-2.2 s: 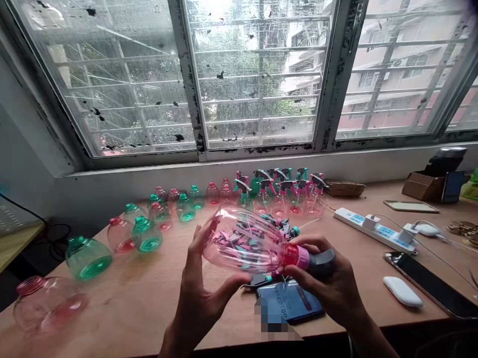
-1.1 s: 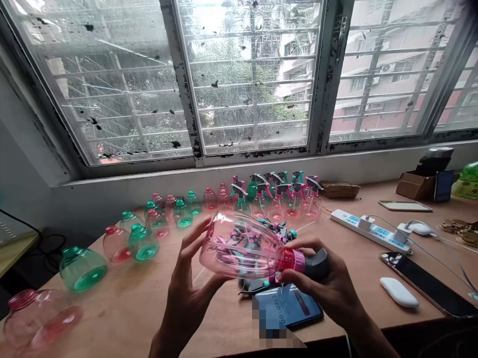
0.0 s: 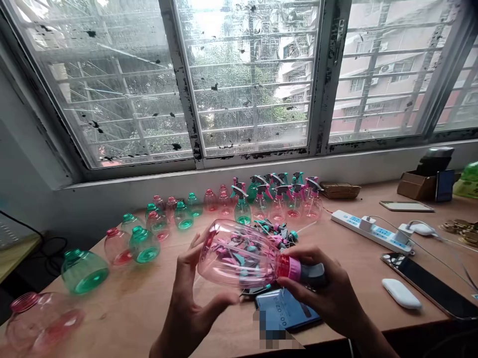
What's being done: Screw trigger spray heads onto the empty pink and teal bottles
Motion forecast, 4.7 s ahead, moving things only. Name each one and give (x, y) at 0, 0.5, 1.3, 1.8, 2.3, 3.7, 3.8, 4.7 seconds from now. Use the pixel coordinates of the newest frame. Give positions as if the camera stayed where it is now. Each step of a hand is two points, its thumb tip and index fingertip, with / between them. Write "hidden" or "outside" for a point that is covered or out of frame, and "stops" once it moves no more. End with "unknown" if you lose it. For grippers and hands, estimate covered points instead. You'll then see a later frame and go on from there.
pink translucent bottle: (238, 256) (237, 255) (242, 254) (236, 259) (242, 257) (247, 251) stops
pink and gray spray head: (308, 272) (308, 273) (316, 270) (312, 273) (314, 267) (318, 264) (318, 266) (315, 266)
left hand: (233, 284)/(209, 242) (229, 280)/(207, 241) (234, 284)/(211, 243) (226, 287)/(205, 252) (227, 283)/(211, 252) (228, 274)/(214, 243) (234, 281)/(215, 246) (238, 280)/(218, 241)
right hand: (277, 277)/(284, 263) (274, 280)/(281, 265) (284, 276)/(290, 262) (278, 281)/(283, 266) (286, 275)/(287, 263) (289, 266)/(291, 256) (286, 272)/(293, 256) (283, 274)/(288, 263)

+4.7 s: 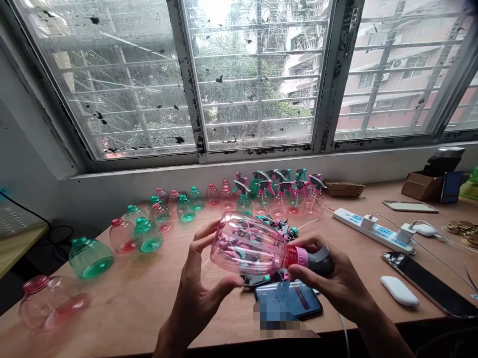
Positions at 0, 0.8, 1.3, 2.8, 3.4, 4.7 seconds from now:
pink and gray spray head: (315, 260) (321, 258) (320, 257) (319, 259) (319, 258) (322, 251)
left hand: (239, 270)/(221, 233) (237, 270)/(221, 234) (235, 263)/(221, 232) (236, 267)/(222, 239) (231, 263)/(221, 234) (237, 263)/(223, 234)
right hand: (284, 266)/(289, 256) (286, 265)/(292, 252) (287, 261)/(295, 247) (285, 262)/(293, 251) (287, 259)/(293, 249) (290, 251)/(296, 242)

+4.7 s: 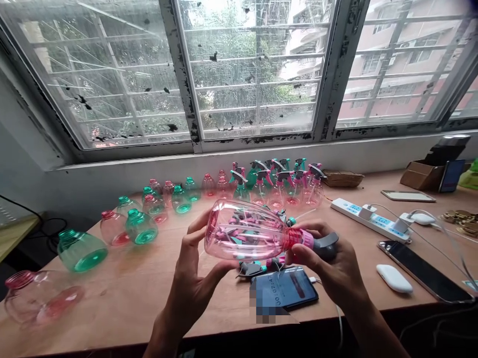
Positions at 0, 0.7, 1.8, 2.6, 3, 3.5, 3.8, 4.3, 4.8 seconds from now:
pink translucent bottle: (245, 231) (248, 233) (242, 234) (243, 238) (241, 238) (234, 237) (238, 237) (235, 236) (231, 243)
pink and gray spray head: (321, 245) (323, 245) (318, 252) (315, 251) (312, 254) (302, 254) (305, 254) (305, 254) (300, 257)
left hand: (230, 257)/(214, 228) (223, 256)/(215, 231) (229, 260)/(212, 227) (224, 264)/(210, 228) (231, 267)/(211, 228) (229, 266)/(204, 230) (235, 266)/(208, 227) (238, 262)/(207, 219) (230, 278)/(199, 231)
right hand: (287, 246)/(293, 235) (291, 245)/(294, 237) (285, 256)/(290, 244) (284, 253)/(288, 242) (277, 259)/(285, 246) (271, 259)/(278, 246) (273, 257)/(281, 245) (270, 259)/(281, 247) (267, 265)/(276, 245)

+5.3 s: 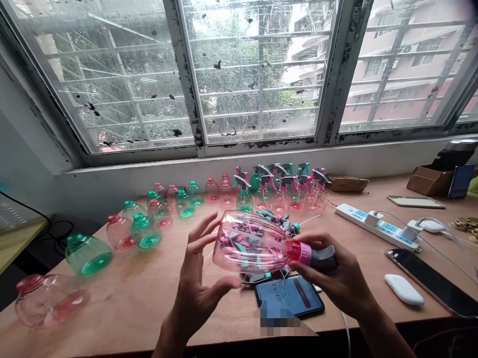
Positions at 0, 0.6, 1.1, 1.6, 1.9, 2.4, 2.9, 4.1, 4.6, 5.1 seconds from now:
pink translucent bottle: (252, 242) (253, 242) (255, 248) (232, 260) (224, 272) (235, 300) (241, 270) (238, 262) (237, 266) (250, 260)
pink and gray spray head: (319, 258) (315, 255) (315, 255) (291, 269) (301, 284) outside (343, 311) (323, 283) (319, 282) (315, 272)
left hand: (240, 273)/(222, 233) (234, 268)/(228, 236) (244, 270)/(225, 241) (221, 287)/(207, 260) (202, 303)/(189, 267) outside/(186, 280) (227, 301)/(205, 250) (236, 296)/(206, 247) (234, 306)/(203, 258) (231, 290)/(213, 262)
right hand: (287, 262)/(294, 245) (287, 259)/(290, 246) (289, 263)/(290, 251) (272, 277)/(271, 261) (266, 295)/(271, 274) outside/(327, 321) (296, 313)/(301, 285) (285, 290)/(289, 268) (283, 288)/(288, 270) (295, 256)/(292, 271)

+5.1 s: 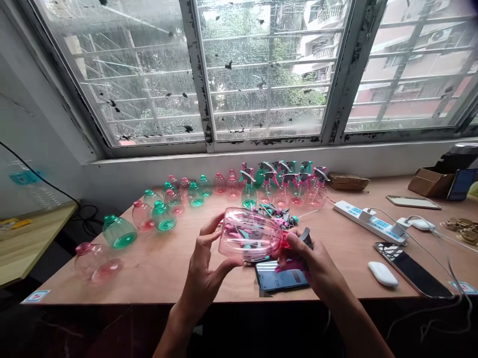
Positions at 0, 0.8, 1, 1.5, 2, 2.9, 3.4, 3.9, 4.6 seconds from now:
pink translucent bottle: (251, 236) (240, 240) (248, 239) (240, 232) (241, 231) (337, 212) (323, 205) stops
pink and gray spray head: (299, 246) (285, 263) (290, 266) (275, 244) (279, 237) (352, 196) (332, 184) (332, 183) (336, 185)
teal translucent bottle: (164, 217) (164, 217) (164, 217) (164, 217) (164, 217) (164, 217) (164, 217) (164, 217) (183, 222)
left hand: (236, 256)/(224, 234) (240, 271)/(224, 235) (230, 260)/(227, 236) (228, 239)/(222, 214) (223, 231)/(234, 222) unknown
right hand: (284, 233)/(283, 246) (275, 234)/(273, 260) (277, 231)/(277, 263) (265, 236)/(268, 253) (267, 252)/(270, 250) (348, 201)/(350, 198) (331, 191)/(332, 189) (327, 181)/(328, 178) (285, 224)/(284, 217)

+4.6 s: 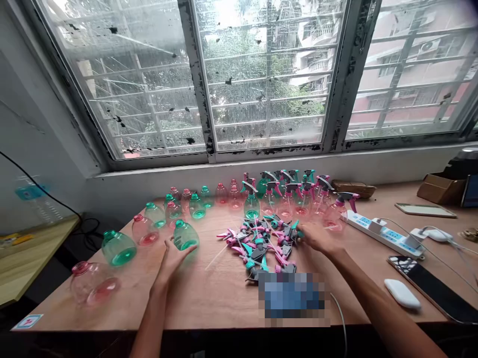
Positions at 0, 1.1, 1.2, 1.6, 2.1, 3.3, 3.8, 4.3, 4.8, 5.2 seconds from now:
teal translucent bottle: (185, 237) (252, 267) (248, 263) (251, 261) (249, 263) (250, 250) (246, 254) (248, 262) (235, 278) (231, 285)
teal and gray spray head: (297, 234) (336, 227) (318, 240) (323, 266) (329, 270) (328, 271) (326, 286) (327, 288) (313, 301) (315, 293)
left hand: (188, 234)/(183, 229) (256, 302)/(234, 232) (256, 299)/(229, 230) (250, 289)/(224, 233) (245, 281)/(218, 229) (243, 274)/(223, 232) (243, 279)/(219, 229) (232, 297)/(219, 226) (224, 296)/(218, 234) (232, 338)/(195, 237)
right hand: (292, 237)/(290, 229) (324, 249)/(317, 236) (304, 260)/(298, 245) (286, 270)/(285, 250) (288, 271)/(286, 255) (283, 270)/(288, 259) (280, 279)/(286, 263) (284, 279)/(288, 260) (274, 291)/(274, 270) (271, 302)/(275, 278)

